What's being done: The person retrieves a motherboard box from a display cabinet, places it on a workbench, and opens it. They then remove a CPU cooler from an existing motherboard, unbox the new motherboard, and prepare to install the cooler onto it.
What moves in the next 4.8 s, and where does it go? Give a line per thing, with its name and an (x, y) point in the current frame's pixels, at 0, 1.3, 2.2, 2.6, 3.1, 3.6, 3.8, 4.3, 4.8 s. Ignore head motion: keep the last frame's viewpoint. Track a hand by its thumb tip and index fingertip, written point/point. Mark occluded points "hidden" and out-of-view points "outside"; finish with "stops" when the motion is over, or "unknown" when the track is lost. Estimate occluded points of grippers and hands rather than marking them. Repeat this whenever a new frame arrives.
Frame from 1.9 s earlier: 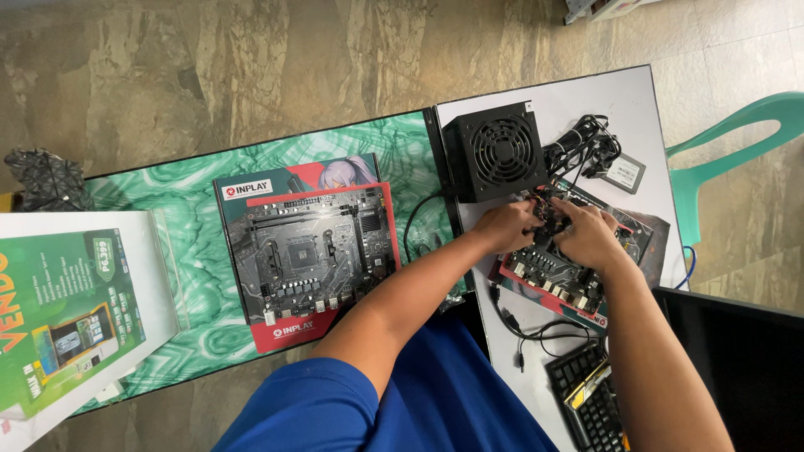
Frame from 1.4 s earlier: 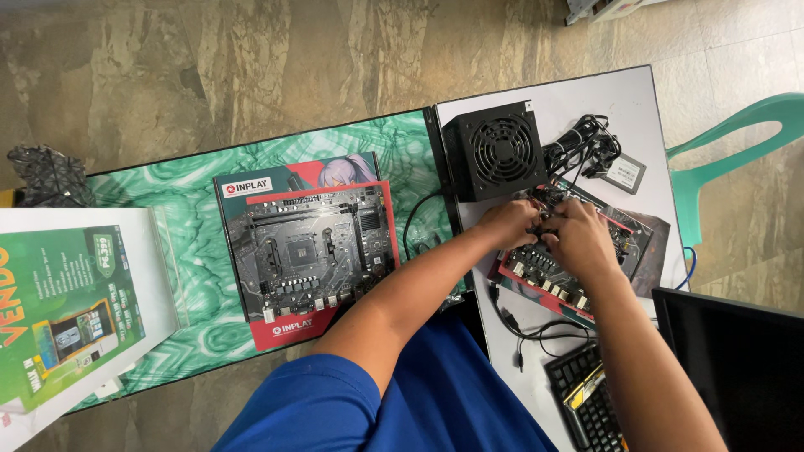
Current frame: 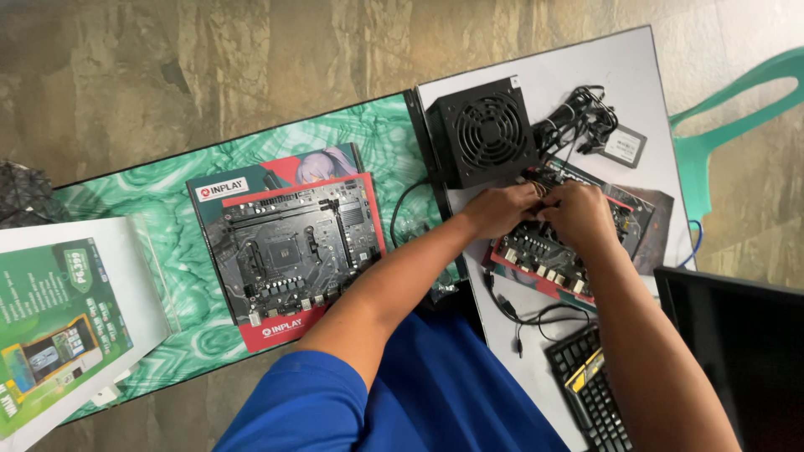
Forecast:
CPU cooler with black fan and aluminum heatsink: (548, 218) (548, 218) (532, 222) (536, 218) (544, 222) stops
left hand: (533, 216)/(535, 205) (508, 214)/(504, 206) (498, 236)/(501, 210) (508, 282)/(510, 247) (507, 257)/(505, 225) (505, 252)/(504, 226) stops
right hand: (542, 215)/(546, 200) (564, 241)/(567, 236) (528, 247)/(561, 195) (532, 247)/(555, 199) (536, 249)/(558, 200) (537, 249)/(560, 204) stops

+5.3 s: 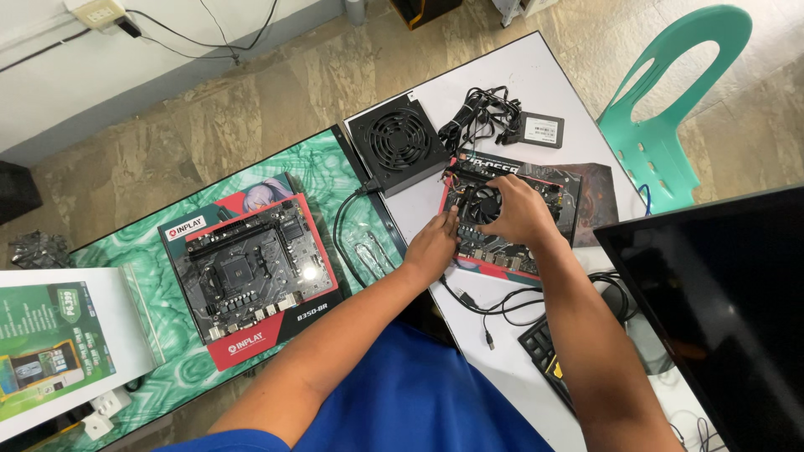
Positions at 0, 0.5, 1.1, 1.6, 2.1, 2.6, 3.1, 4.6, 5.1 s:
CPU cooler with black fan and aluminum heatsink: (484, 206) (483, 206) (486, 206) (485, 206) (486, 206) (486, 205) (485, 206) (516, 227) (517, 251)
left hand: (456, 240)/(455, 216) (455, 241)/(455, 216) (455, 239)/(455, 213) (453, 240)/(455, 215) (452, 240)/(455, 218) (450, 240)/(455, 218) (452, 241)/(455, 218) (462, 238)/(457, 212) (526, 309)/(487, 234)
right hand: (480, 228)/(491, 184) (481, 229)/(489, 184) (482, 230)/(490, 183) (481, 230)/(494, 185) (482, 230)/(495, 185) (479, 230)/(496, 185) (477, 230)/(497, 183) (544, 230)/(511, 213) (549, 263)/(510, 229)

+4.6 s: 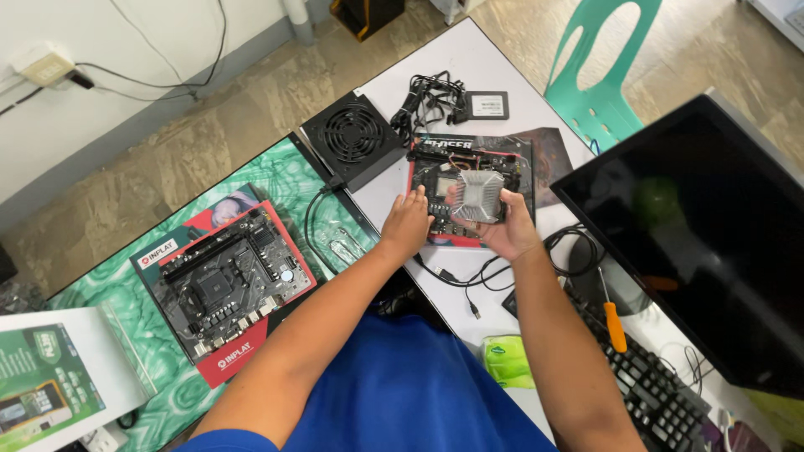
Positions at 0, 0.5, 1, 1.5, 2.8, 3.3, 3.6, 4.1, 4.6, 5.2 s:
CPU cooler with black fan and aluminum heatsink: (477, 196) (481, 217) (480, 267) (473, 294) (472, 287) (468, 287) (468, 287) (448, 258) (359, 158) (324, 149)
green tissue pack: (510, 362) (510, 362) (510, 362) (508, 368) (510, 356) (500, 342) (500, 335) stops
white tissue sheet: hidden hidden hidden hidden hidden (527, 349) (556, 336) (548, 214) (460, 140) (377, 189)
left hand: (432, 219)/(423, 195) (497, 268)/(449, 204) (481, 295)/(465, 246) (467, 317)/(462, 271) (465, 312)/(465, 266) (462, 317)/(449, 257) (464, 317)/(450, 261) (450, 285)/(431, 241) (380, 186)/(320, 141) (359, 176)/(288, 138)
right hand: (500, 191)/(469, 183) (509, 219)/(469, 196) (549, 308)/(545, 304) (511, 385)/(515, 378) (514, 365)/(514, 362) (536, 356)/(539, 348) (575, 334)/(575, 330) (548, 210)/(555, 183) (486, 127)/(464, 115) (369, 182)/(361, 167)

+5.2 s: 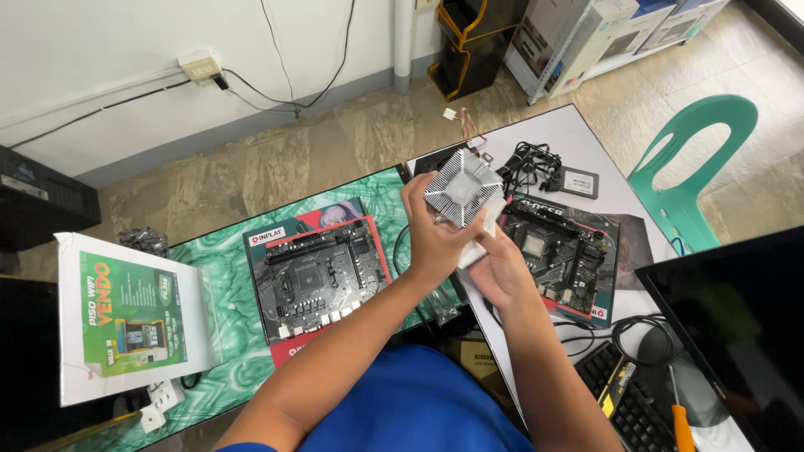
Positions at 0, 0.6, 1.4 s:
CPU cooler with black fan and aluminum heatsink: (462, 188) (447, 203) (435, 209)
white tissue sheet: (484, 234) (537, 243) (515, 233)
left hand: (484, 218)/(435, 172) (466, 231)/(421, 181) (454, 234)/(408, 187)
right hand: (480, 226)/(472, 211) (551, 222)/(519, 224) (521, 232)/(511, 234)

